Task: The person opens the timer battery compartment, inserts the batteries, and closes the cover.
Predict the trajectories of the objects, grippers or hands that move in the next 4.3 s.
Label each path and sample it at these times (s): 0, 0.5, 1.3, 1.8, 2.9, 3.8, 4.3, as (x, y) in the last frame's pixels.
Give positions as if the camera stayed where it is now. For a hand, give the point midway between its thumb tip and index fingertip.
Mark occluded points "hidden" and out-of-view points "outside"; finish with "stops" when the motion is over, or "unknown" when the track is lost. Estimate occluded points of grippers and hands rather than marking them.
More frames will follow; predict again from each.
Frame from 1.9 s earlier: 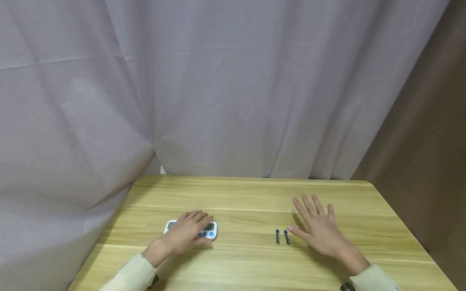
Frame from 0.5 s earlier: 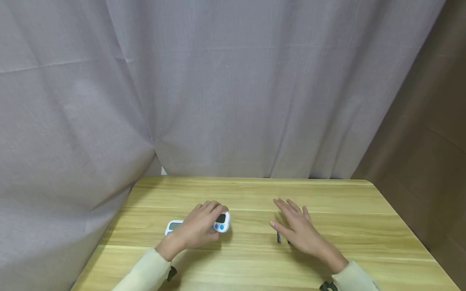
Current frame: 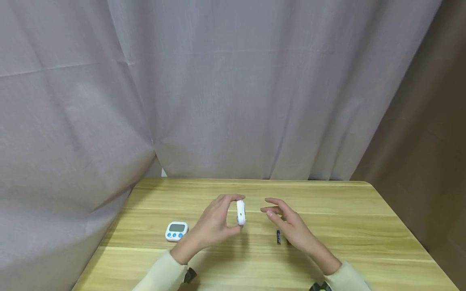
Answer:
white digital timer with blue buttons: (241, 213) (251, 211) (255, 206) (256, 206) (257, 206) (258, 207) (254, 204)
left hand: (250, 211) (259, 211) (262, 207) (258, 205) (259, 205) (260, 204) (256, 202)

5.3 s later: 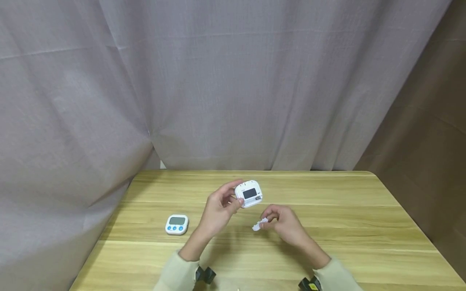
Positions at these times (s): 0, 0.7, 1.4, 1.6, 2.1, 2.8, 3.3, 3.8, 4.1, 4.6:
white digital timer with blue buttons: (248, 193) (248, 193) (248, 193) (248, 193) (249, 194) (249, 195) (250, 196) (251, 197) (252, 198) (255, 201)
small dark battery: (280, 233) (280, 233) (280, 233) (280, 233) (280, 233) (279, 226) (279, 223) (279, 203) (276, 202) (272, 202)
white plastic battery cover: (260, 224) (263, 237) (263, 239) stops
right hand: (268, 221) (269, 234) (269, 235) (273, 229) (285, 222) (283, 226) (284, 222) (285, 200) stops

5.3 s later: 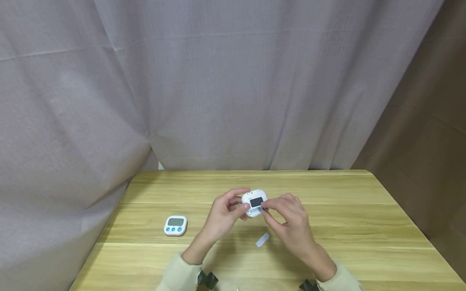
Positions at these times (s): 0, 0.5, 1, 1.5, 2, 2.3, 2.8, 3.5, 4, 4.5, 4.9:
small dark battery: (264, 209) (263, 212) (262, 214) (261, 214) (262, 214) (263, 214) (262, 215) (262, 214) (252, 208) stops
left hand: (257, 199) (259, 200) (259, 201) (259, 201) (259, 202) (259, 202) (259, 203) (258, 201) (251, 196) stops
right hand: (269, 208) (263, 215) (265, 207) (265, 205) (265, 206) (265, 206) (265, 207) (265, 204) (265, 214) (268, 237) (272, 237)

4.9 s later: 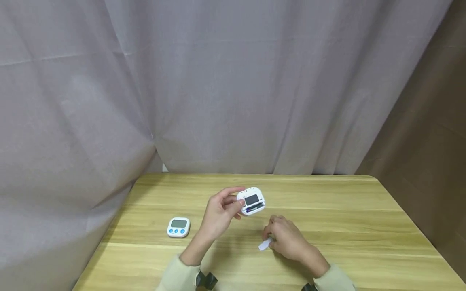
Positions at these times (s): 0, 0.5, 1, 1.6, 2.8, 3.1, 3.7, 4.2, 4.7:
white plastic battery cover: (265, 244) (266, 243) (261, 227) (264, 216) (262, 214) (262, 213) (261, 213) (262, 213) (265, 211)
left hand: (252, 196) (253, 196) (253, 196) (253, 196) (258, 198) (259, 200) (260, 201) (260, 201) (266, 204)
right hand: (275, 241) (278, 240) (269, 228) (273, 218) (274, 207) stops

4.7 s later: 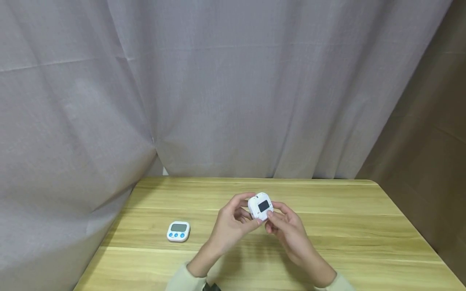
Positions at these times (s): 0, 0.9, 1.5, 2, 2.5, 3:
white digital timer with blue buttons: (260, 207) (256, 213) (257, 218) (255, 220) (231, 211) (216, 217)
left hand: (266, 207) (270, 212) (271, 217) (263, 221) (241, 211) (225, 218)
right hand: (274, 209) (267, 216) (271, 215) (270, 217) (272, 220) (284, 213)

